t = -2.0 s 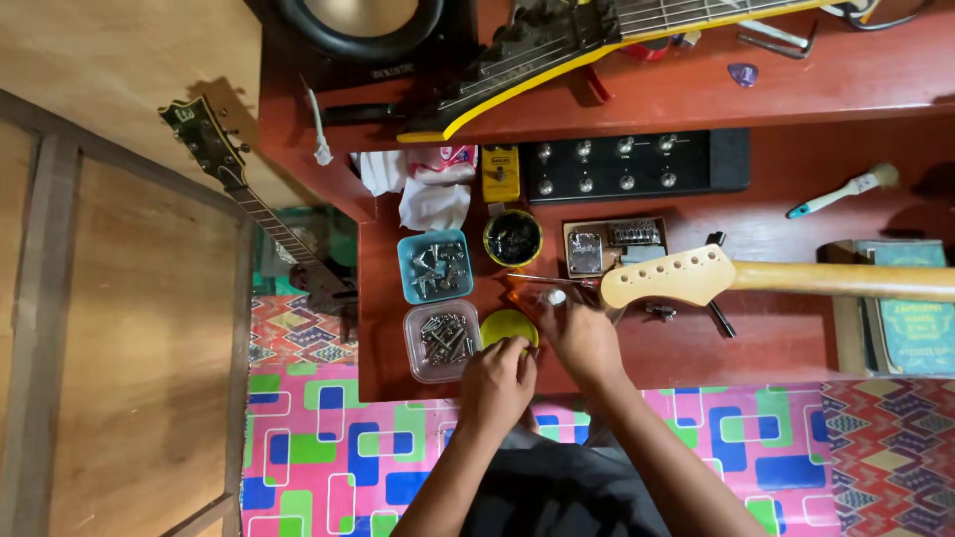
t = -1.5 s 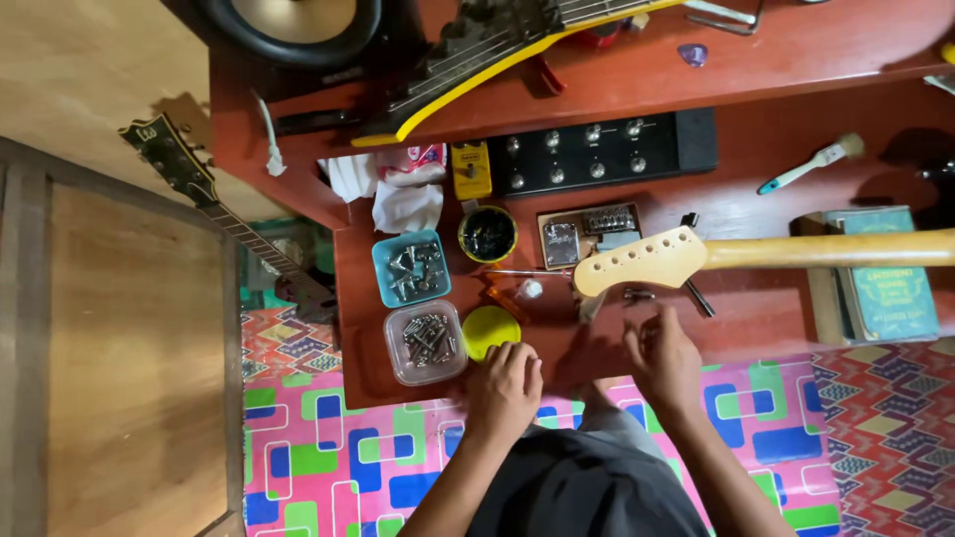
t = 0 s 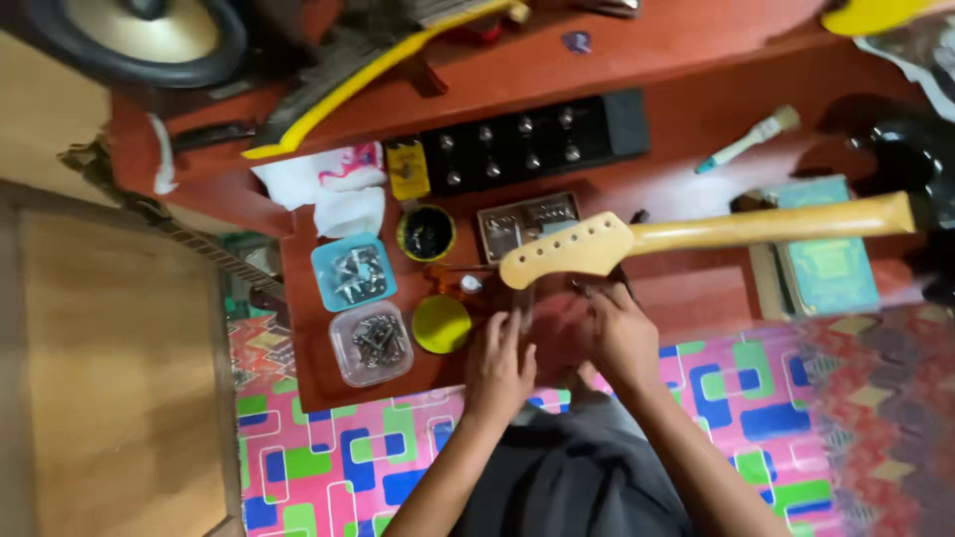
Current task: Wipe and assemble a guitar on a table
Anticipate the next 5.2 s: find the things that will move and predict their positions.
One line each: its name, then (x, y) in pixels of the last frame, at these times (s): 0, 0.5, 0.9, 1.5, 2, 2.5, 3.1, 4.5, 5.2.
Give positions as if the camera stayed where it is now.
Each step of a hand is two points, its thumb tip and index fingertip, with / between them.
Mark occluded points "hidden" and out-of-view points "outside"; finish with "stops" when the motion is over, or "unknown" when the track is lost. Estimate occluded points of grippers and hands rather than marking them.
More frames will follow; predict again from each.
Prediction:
wooden guitar neck: (713, 233) (713, 233) (713, 233) (713, 233) (713, 233) (713, 233) (667, 232) (669, 246) (669, 246)
chrome neck plate: (503, 234) (496, 231) (508, 234) (501, 234) (516, 242) (711, 286) (730, 278) (687, 288) (720, 293)
left hand: (531, 346)/(519, 311) (528, 337)/(503, 313) (537, 313)/(515, 288) (523, 292)/(545, 295) (527, 290)/(553, 298) (593, 311)/(579, 285) (894, 243)/(901, 179) (717, 298)/(679, 289) (716, 311)/(708, 282)
right hand: (586, 316)/(588, 312) (503, 229)/(502, 243) (523, 254)/(524, 227) (511, 238)/(459, 201) (519, 247)/(501, 232) (733, 295)/(735, 279) outside (840, 301)/(831, 288) (742, 305)/(725, 285)

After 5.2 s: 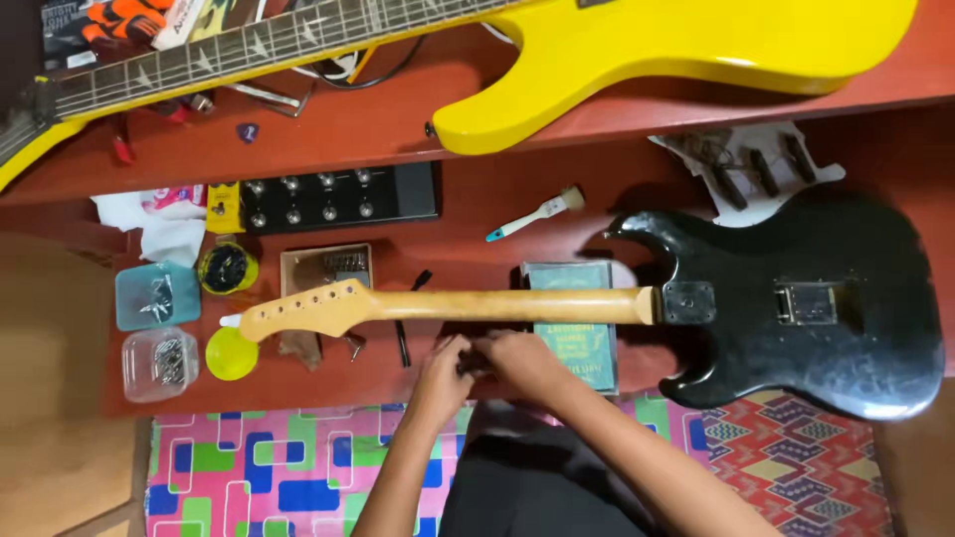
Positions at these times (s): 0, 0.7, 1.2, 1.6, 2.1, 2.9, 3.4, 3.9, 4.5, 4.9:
wooden guitar neck: (451, 306) (440, 308) (463, 303) (460, 302) (435, 306) (426, 312) (423, 322) (423, 324) (470, 320) (471, 313)
black guitar body: (791, 306) (787, 307) (791, 308) (797, 305) (800, 300) (760, 317) (762, 315) (766, 318) (688, 299) hidden
chrome neck plate: (475, 358) (683, 303) (696, 298) (699, 297) (689, 297) (689, 304) (689, 304) (689, 304) (689, 304) hidden
left hand: (474, 374)/(471, 346) (666, 331)/(653, 280) (680, 326)/(671, 280) (671, 328)/(667, 280) (640, 331)/(645, 281) (637, 333)/(645, 282) (637, 339)/(644, 287) (634, 338)/(647, 283) (403, 345)/(397, 320) (245, 421)/(240, 411)
right hand: (484, 374)/(475, 352) (695, 315)/(682, 284) (700, 327)/(688, 283) (708, 331)/(696, 277) (712, 331)/(699, 278) (868, 253)/(895, 229) (867, 255)/(894, 232) (870, 260)/(903, 236) (598, 315)/(597, 305) (238, 430)/(228, 421)

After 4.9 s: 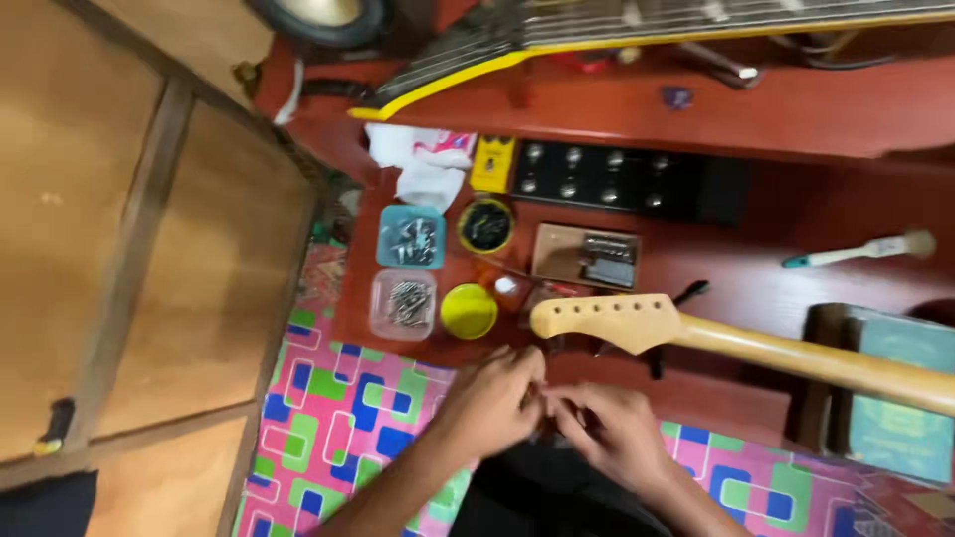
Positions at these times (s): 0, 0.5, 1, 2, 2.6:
long metal screw: hidden hidden (397, 296) (478, 222) (528, 321)
left hand: (532, 396)/(534, 385) (380, 330)/(375, 316) (376, 312)/(372, 300) (366, 299)/(369, 290) (451, 386)/(454, 386)
right hand: (554, 409)/(544, 397) (401, 324)/(404, 320) (396, 293)/(407, 292) (478, 221)/(484, 221) (544, 334)/(546, 325)

